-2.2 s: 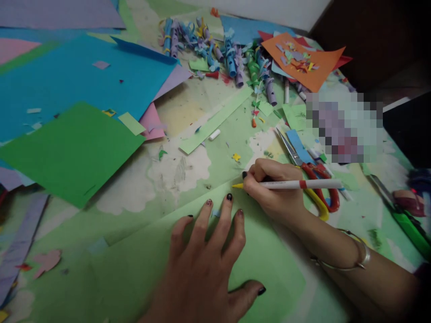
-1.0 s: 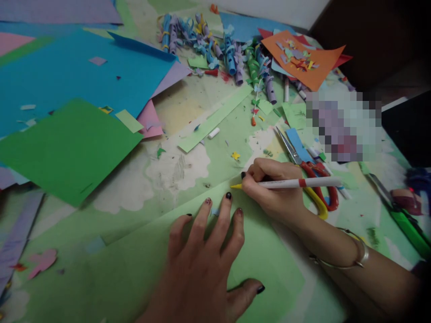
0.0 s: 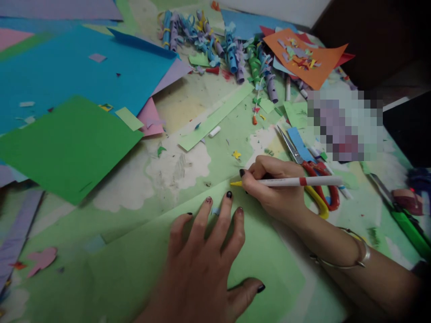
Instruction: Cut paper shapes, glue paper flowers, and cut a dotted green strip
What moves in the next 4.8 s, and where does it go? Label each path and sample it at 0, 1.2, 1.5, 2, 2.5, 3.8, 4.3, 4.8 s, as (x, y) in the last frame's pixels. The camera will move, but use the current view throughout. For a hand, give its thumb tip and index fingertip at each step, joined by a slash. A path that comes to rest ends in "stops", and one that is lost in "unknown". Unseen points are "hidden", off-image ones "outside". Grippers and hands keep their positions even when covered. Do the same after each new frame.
white marker with yellow tip and red band: (286, 182) (285, 183) (288, 182) (287, 183) (287, 182) (302, 166) (300, 194) (294, 198)
right hand: (245, 173)/(268, 189) (245, 174)/(267, 189) (249, 175)/(271, 189) (247, 175)/(269, 190) (246, 171)/(269, 187) (265, 150)/(266, 166) (249, 195)/(259, 197) (248, 188)/(264, 204)

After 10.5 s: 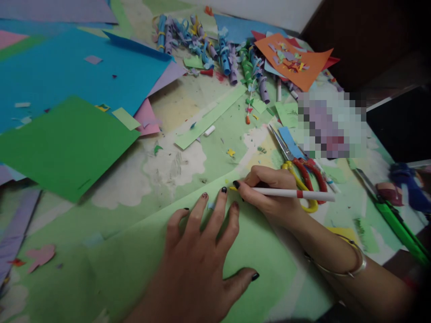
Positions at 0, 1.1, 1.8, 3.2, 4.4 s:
white marker with yellow tip and red band: (281, 193) (285, 191) (285, 192) (291, 202) (291, 205)
right hand: (239, 185)/(258, 197) (243, 183)/(261, 196) (244, 184)/(262, 197) (255, 190)/(277, 207) (255, 194)/(278, 209)

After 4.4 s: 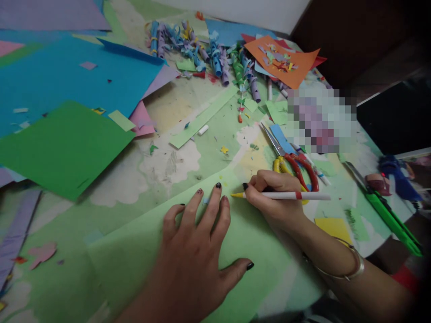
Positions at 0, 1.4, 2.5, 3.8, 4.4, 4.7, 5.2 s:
white marker with yellow tip and red band: (281, 196) (279, 195) (281, 195) (281, 195) (281, 194) (308, 185) (292, 207)
right hand: (248, 187)/(269, 200) (246, 186)/(266, 200) (248, 187)/(269, 199) (248, 185)/(269, 198) (247, 183)/(267, 197) (272, 167)/(268, 172) (251, 203)/(263, 211)

